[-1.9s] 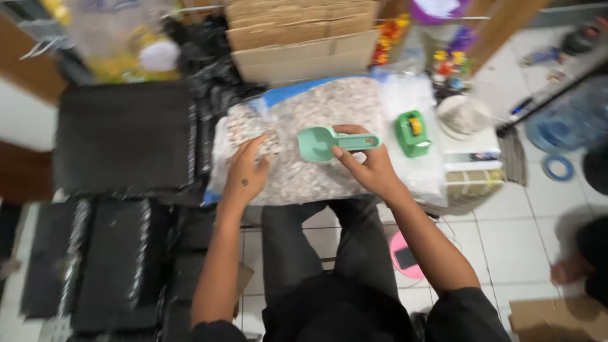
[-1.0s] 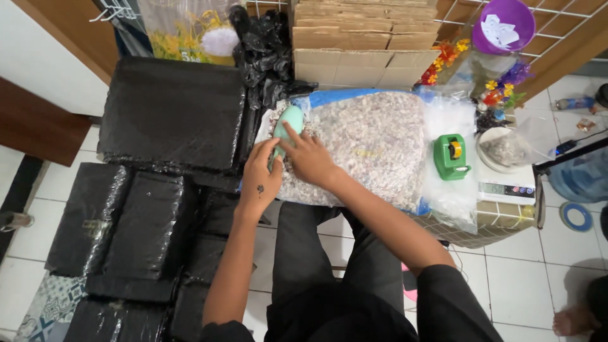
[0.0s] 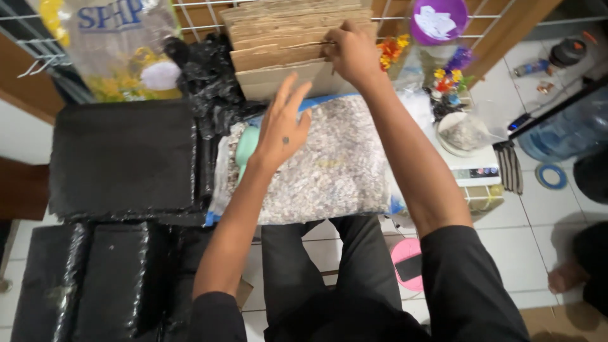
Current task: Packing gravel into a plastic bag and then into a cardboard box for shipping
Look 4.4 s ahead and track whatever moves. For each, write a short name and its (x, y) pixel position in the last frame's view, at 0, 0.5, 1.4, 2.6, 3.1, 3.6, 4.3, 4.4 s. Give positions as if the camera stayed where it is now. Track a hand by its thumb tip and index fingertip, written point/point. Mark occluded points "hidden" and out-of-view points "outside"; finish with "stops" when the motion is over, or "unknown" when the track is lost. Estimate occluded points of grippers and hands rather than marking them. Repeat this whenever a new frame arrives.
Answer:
small brown cardboard box: hidden (300, 48) (287, 29) (396, 63) (363, 114) (372, 137) (339, 140) (340, 140)
left hand: (307, 114)/(308, 85) (313, 104)/(311, 75) (313, 103)/(312, 77) (284, 97)/(286, 89) (280, 90)/(281, 80) (325, 119)/(317, 99) (313, 126)/(295, 99) (306, 132)/(296, 105)
right hand: (329, 48)/(329, 40) (331, 47)/(330, 47) (348, 12)/(340, 2) (474, 76)/(470, 64) (416, 122)/(413, 118) (398, 135)/(396, 126) (366, 139)/(357, 123) (377, 132)/(368, 116)

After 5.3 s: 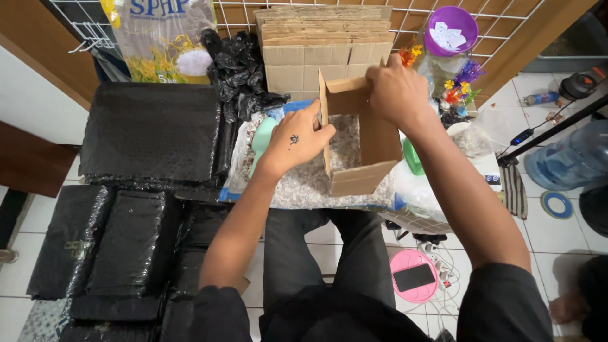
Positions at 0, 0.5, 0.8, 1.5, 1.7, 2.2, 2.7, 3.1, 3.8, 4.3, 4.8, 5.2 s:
small brown cardboard box: (361, 133) (373, 145) (372, 142) (367, 144) (362, 145) (358, 142) (363, 140) (363, 136) (366, 133) (365, 129) (369, 126) (358, 124)
left hand: (326, 129)/(319, 124) (376, 140)/(363, 101) (376, 128)/(364, 105) (350, 70)/(357, 73) (356, 82)/(351, 85) (348, 93)/(351, 90) (361, 87)/(373, 78) (351, 93)/(369, 78) (360, 223)/(364, 157) (373, 176)/(361, 157) (366, 148)/(361, 129) (362, 142)/(330, 106)
right hand: (379, 84)/(371, 79) (387, 107)/(388, 105) (393, 152)/(402, 107) (398, 185)/(392, 145) (396, 178)/(383, 144) (388, 177)/(373, 142) (382, 165)/(370, 129) (373, 167)/(377, 131) (379, 161)/(386, 131) (384, 155)/(390, 130) (398, 147)/(399, 125) (371, 158)/(375, 128)

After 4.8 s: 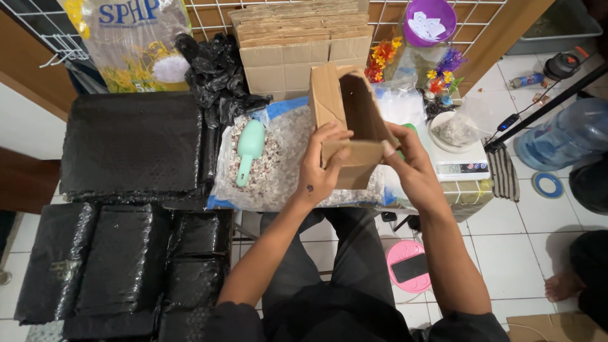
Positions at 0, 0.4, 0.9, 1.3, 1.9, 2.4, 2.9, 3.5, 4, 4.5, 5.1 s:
small brown cardboard box: (350, 125) (339, 124) (342, 124) (353, 102) (343, 119) (343, 139) (341, 140) (345, 140) (342, 150) stops
left hand: (348, 148)/(342, 129) (344, 142)/(310, 107) (341, 144)/(319, 111) (338, 149)/(307, 99) (294, 148)/(308, 132) (333, 142)/(313, 115) (302, 151)/(291, 131) (348, 192)/(320, 140) (340, 204)/(324, 184) (341, 195)/(321, 182) (342, 198)/(321, 154)
right hand: (381, 145)/(381, 123) (354, 158)/(356, 128) (351, 134)/(356, 108) (353, 146)/(394, 98) (386, 151)/(376, 141) (372, 131)/(370, 131) (383, 147)/(387, 126) (363, 142)/(376, 113) (344, 121)/(353, 95) (349, 105)/(354, 101) (340, 104)/(358, 99)

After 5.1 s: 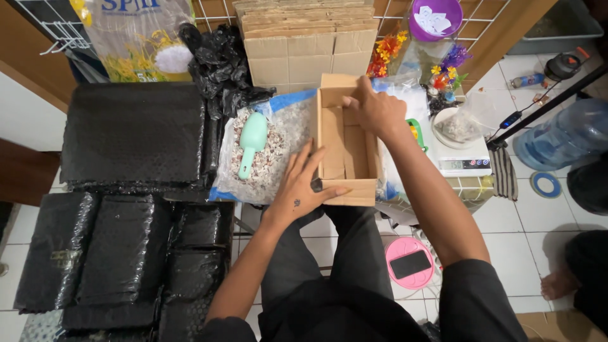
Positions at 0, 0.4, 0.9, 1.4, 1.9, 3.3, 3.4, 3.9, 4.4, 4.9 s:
small brown cardboard box: (348, 141) (340, 137) (336, 137) (338, 145) stops
black plastic bag: hidden hidden hidden hidden hidden (268, 60) (271, 50) (330, 40) (350, 44) (329, 52)
bunch of crumpled black plastic bags: (221, 69) (221, 69) (221, 69) (221, 69) (210, 57) (238, 161) (244, 156) (213, 81) (217, 46) (205, 47)
left hand: (346, 193)/(327, 148) (313, 162)/(294, 133) (278, 137)/(261, 115) (247, 93)/(245, 87) (231, 54)/(216, 32) (239, 144)/(206, 125) (240, 153)/(216, 136) (218, 115)/(205, 103) (234, 70)/(224, 54) (262, 67)/(272, 31)
right hand: (346, 99)/(363, 94) (356, 91)/(383, 70) (365, 98)/(382, 70) (367, 97)/(382, 66) (380, 95)/(390, 67) (320, 30)/(317, 26) (331, 26)/(330, 24) (393, 21)/(391, 14) (408, 30)/(404, 29) (392, 37)/(388, 25)

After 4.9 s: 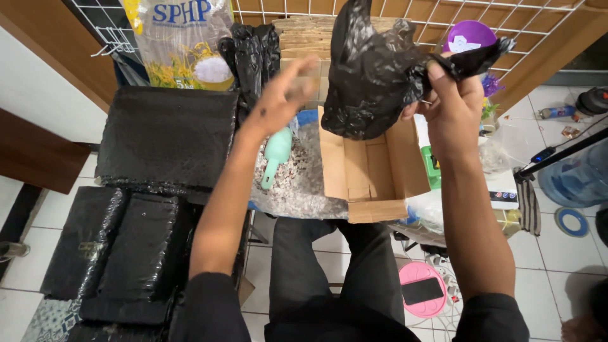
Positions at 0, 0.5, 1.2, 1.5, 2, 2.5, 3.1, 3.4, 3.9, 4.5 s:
black plastic bag: (372, 80) (373, 87) (355, 133) (333, 138) (341, 145) (342, 126) (325, 124) (324, 125) (330, 119) (334, 126)
left hand: (308, 89)/(316, 55) (315, 122)/(307, 111) (306, 124)/(311, 103) (266, 122)/(264, 122) (259, 120)/(257, 125) (274, 104)/(275, 96) (270, 109)/(261, 86) (290, 131)/(258, 96) (299, 149)/(295, 126) (277, 139)/(283, 119)
right hand: (436, 71)/(433, 60) (465, 83)/(452, 77) (394, 112)/(406, 59) (412, 108)/(401, 87) (465, 98)/(459, 85) (450, 92)/(474, 58) (363, 184)/(371, 167) (363, 161)/(362, 150) (380, 141)/(370, 133) (387, 151)/(379, 121)

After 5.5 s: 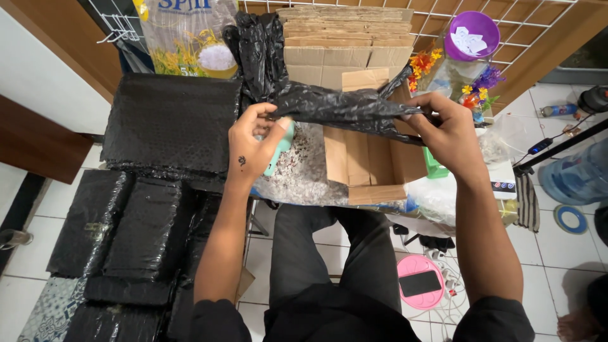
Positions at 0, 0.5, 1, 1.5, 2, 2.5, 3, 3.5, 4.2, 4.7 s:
black plastic bag: (340, 108) (340, 107) (340, 115) (342, 118) (342, 117) (341, 120) (338, 118) (341, 119) (337, 126) (343, 124)
left hand: (285, 124)/(275, 110) (271, 120)/(275, 109) (280, 120)/(275, 120) (305, 133)/(279, 127) (288, 126)/(274, 130) (291, 128)/(285, 123) (267, 114)/(269, 107) (270, 119)/(272, 109) (267, 121)/(273, 98) (285, 139)/(301, 99)
right hand: (408, 117)/(406, 107) (408, 124)/(406, 111) (396, 141)/(404, 121) (419, 106)/(426, 113) (399, 128)/(418, 115) (397, 124)/(408, 108) (396, 142)/(406, 129) (422, 139)/(423, 125) (404, 175)/(412, 163) (392, 108)/(401, 95)

